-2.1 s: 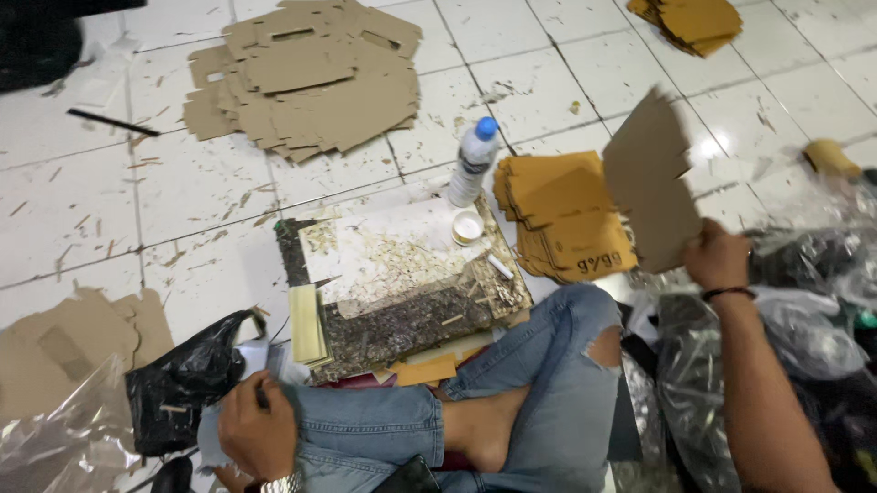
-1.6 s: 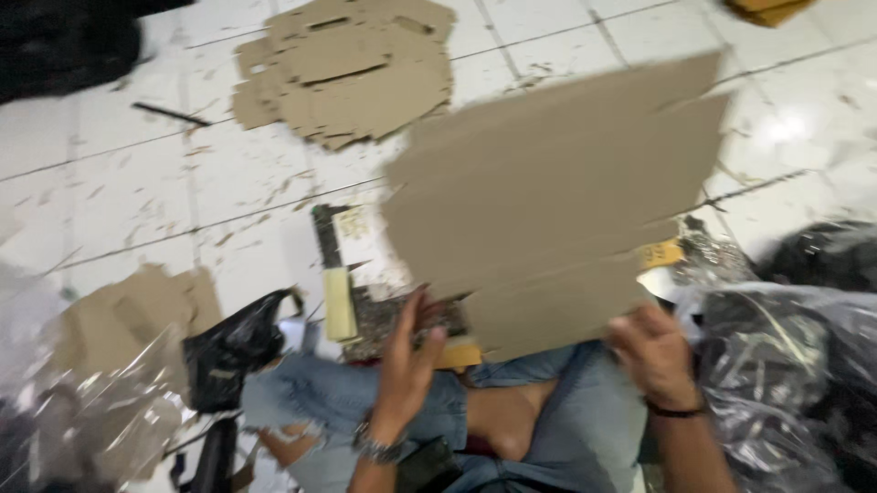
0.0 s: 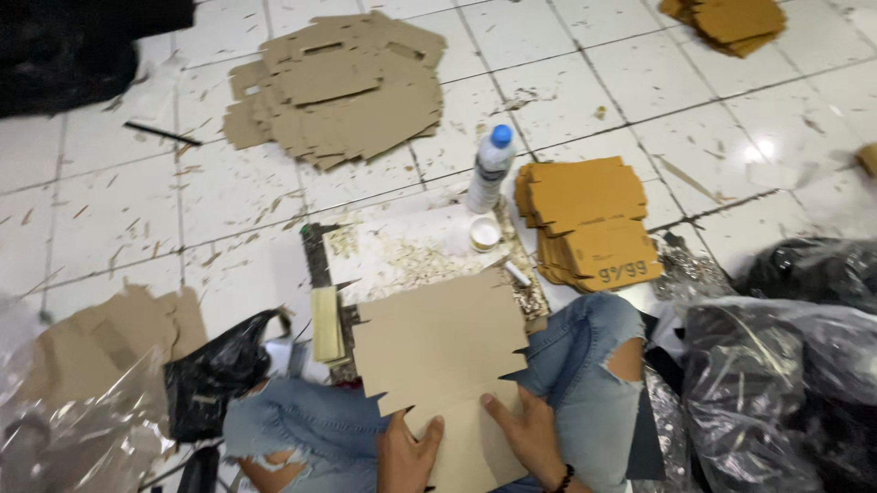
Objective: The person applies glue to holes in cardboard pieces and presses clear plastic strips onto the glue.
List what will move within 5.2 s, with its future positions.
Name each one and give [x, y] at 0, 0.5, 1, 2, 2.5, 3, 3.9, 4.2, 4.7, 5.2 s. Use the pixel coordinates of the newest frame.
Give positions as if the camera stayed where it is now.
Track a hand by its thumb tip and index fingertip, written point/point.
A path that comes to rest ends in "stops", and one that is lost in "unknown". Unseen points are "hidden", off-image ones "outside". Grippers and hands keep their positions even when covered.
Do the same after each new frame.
brown die-cut cardboard box blank: [445, 370] [444, 367] [486, 360] [433, 350] [436, 335] [434, 325] stops
small white glue applicator stick: [517, 273] [517, 273] [517, 273] [517, 273] [517, 273] [517, 273] [520, 259] [499, 235] [502, 232] [499, 242]
left hand: [438, 418]/[419, 412] [428, 410]/[420, 412] [420, 415]/[400, 432] [371, 402]/[372, 385] [391, 369]/[379, 359] [391, 357]/[363, 349] [401, 324]/[394, 310] stops
right hand: [486, 398]/[491, 388] [496, 389]/[496, 390] [541, 361]/[565, 282] [522, 380]/[526, 367] [499, 347]/[504, 320] [488, 344]/[505, 314] [528, 269]/[530, 262] [501, 234]/[500, 230] [511, 226]/[515, 235] [504, 239]/[504, 240]

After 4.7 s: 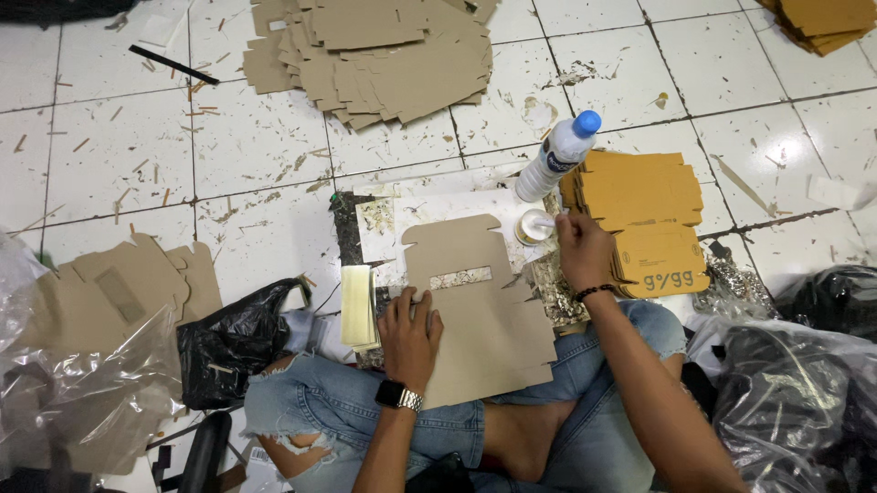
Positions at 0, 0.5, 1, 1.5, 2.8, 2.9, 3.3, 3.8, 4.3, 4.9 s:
small white glue applicator stick: [551, 223] [552, 237] [553, 243] [447, 276] [502, 274] [503, 276] [500, 288] [455, 286] [442, 280] [433, 297]
right hand: [562, 218]/[564, 228] [558, 234]/[557, 235] [572, 242]/[561, 245] [452, 282]/[458, 275] [506, 279]/[504, 273] [506, 283]/[505, 275] [503, 300]/[503, 294] [460, 297]/[461, 294] [443, 289]/[443, 284] [439, 306]/[435, 302]

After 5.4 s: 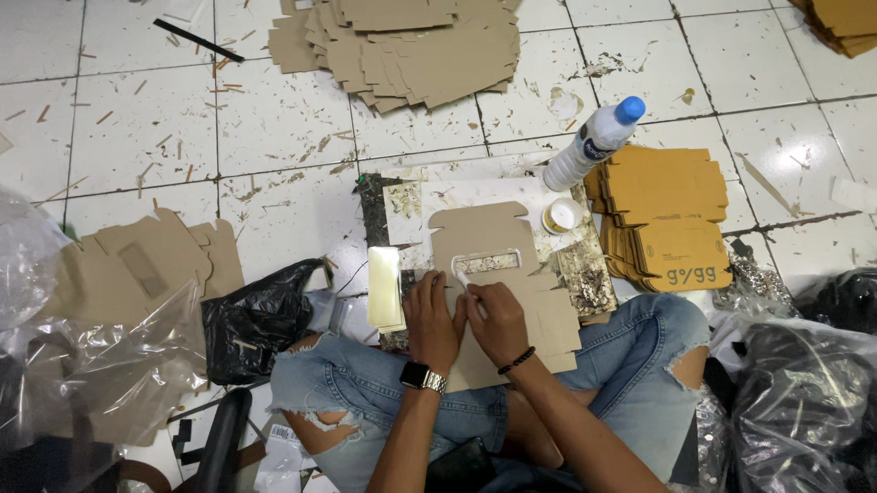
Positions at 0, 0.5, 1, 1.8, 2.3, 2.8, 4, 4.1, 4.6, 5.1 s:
small white glue applicator stick: [466, 283] [474, 284] [483, 285] [525, 278] [533, 278] [604, 270] [597, 268] [596, 268] [596, 269] [605, 272]
left hand: [459, 297]/[444, 276] [460, 297]/[444, 276] [460, 297]/[445, 276] [460, 300]/[446, 276] [460, 300]/[446, 277] [456, 300]/[452, 283] [385, 316]/[369, 306] [392, 316]/[368, 306] [385, 315]/[364, 299] [407, 314]/[407, 310]
right hand: [473, 294]/[469, 290] [478, 294]/[477, 292] [484, 296]/[484, 294] [528, 290]/[527, 289] [534, 288]/[536, 288] [612, 280]/[613, 274] [602, 283]/[616, 274] [604, 283]/[616, 275] [607, 284]/[618, 274] [620, 284]/[630, 274]

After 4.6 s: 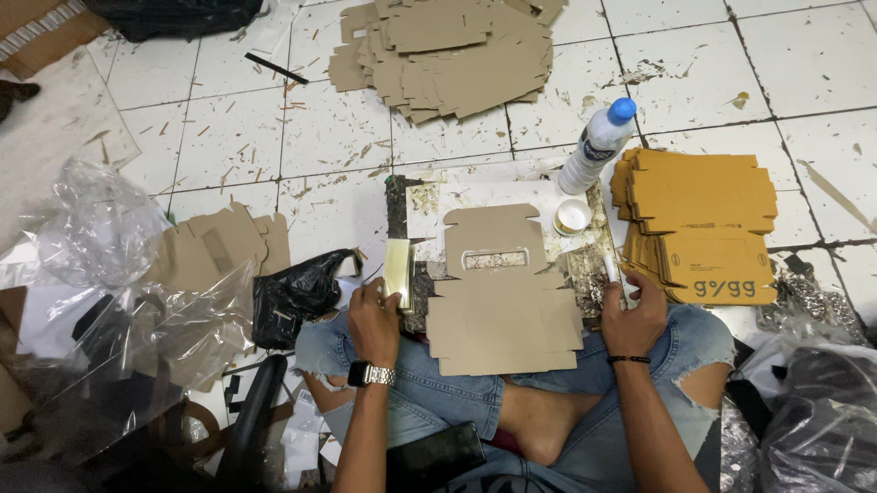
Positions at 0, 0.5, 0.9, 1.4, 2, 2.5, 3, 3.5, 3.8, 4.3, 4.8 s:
clear plastic strip: hidden [400, 273] [495, 285] [509, 254] [506, 254] stops
left hand: [400, 297]/[382, 282] [411, 293]/[412, 290] [479, 297]/[488, 288] [481, 251]/[483, 243] [479, 251]/[482, 243] [478, 251]/[481, 243] [478, 251]/[481, 243] [476, 252]/[477, 238] [463, 251]/[468, 237] [452, 262]/[460, 251] [463, 272]/[467, 260]
right hand: [619, 284]/[630, 274] [624, 282]/[633, 272] [538, 288]/[546, 263] [546, 267]/[549, 250] [545, 265]/[540, 251] [542, 267]/[535, 254] stops

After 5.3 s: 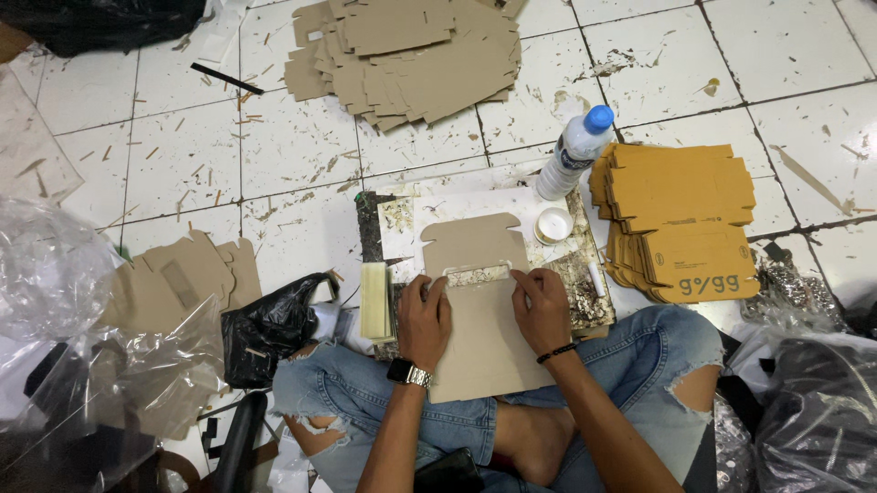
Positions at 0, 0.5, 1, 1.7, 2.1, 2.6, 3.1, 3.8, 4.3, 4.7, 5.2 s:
left hand: [440, 295]/[446, 279] [441, 295]/[446, 280] [422, 327]/[422, 339] [480, 318]/[472, 294] [480, 316]/[472, 291] [478, 315]/[472, 291] [441, 318]/[444, 315] [411, 347]/[411, 336] [412, 353]/[415, 339] [414, 357]/[413, 337] [398, 356]/[384, 336]
right hand: [523, 285]/[513, 273] [523, 284]/[512, 277] [565, 362]/[571, 384] [495, 308]/[491, 287] [492, 308]/[486, 289] [492, 307]/[488, 287] [535, 370]/[522, 390] [554, 378]/[570, 348] [546, 370]/[571, 337] [546, 368]/[569, 338] [547, 375]/[553, 367]

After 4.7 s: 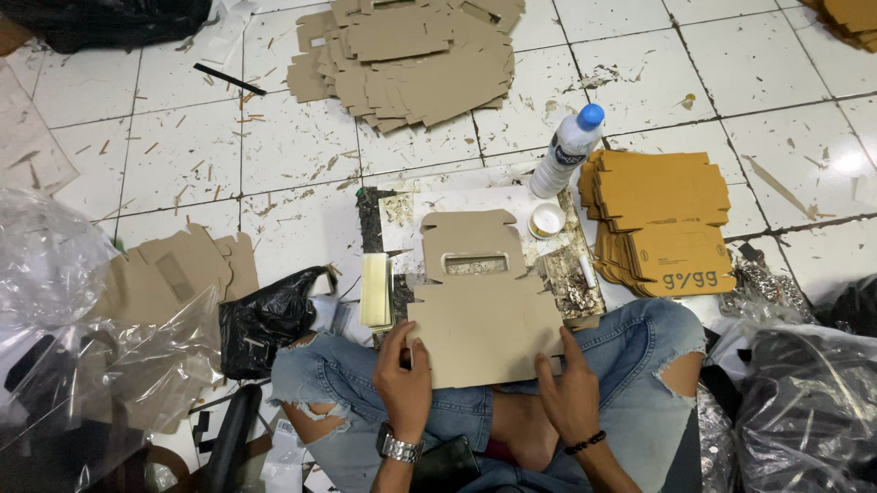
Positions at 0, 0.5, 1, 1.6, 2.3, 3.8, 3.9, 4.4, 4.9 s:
brown die-cut cardboard box blank: [481, 303] [477, 289] [464, 269] [491, 32] stops
small white glue applicator stick: [588, 273] [588, 273] [588, 273] [588, 273] [588, 273] [572, 243] [563, 232] [550, 218] [552, 218]
left hand: [415, 344]/[415, 325] [399, 343]/[385, 325] [334, 352]/[342, 342] [317, 355]/[320, 354] [326, 351]/[325, 348] [432, 323]/[437, 312] [435, 320]/[442, 312] stops
right hand: [541, 357]/[562, 329] [543, 362]/[547, 355] [498, 355]/[488, 376] [496, 161]/[492, 172] [637, 264]/[673, 244] [578, 254]/[582, 251] [572, 242]/[575, 235] [556, 220]/[555, 209] [557, 220]/[556, 211]

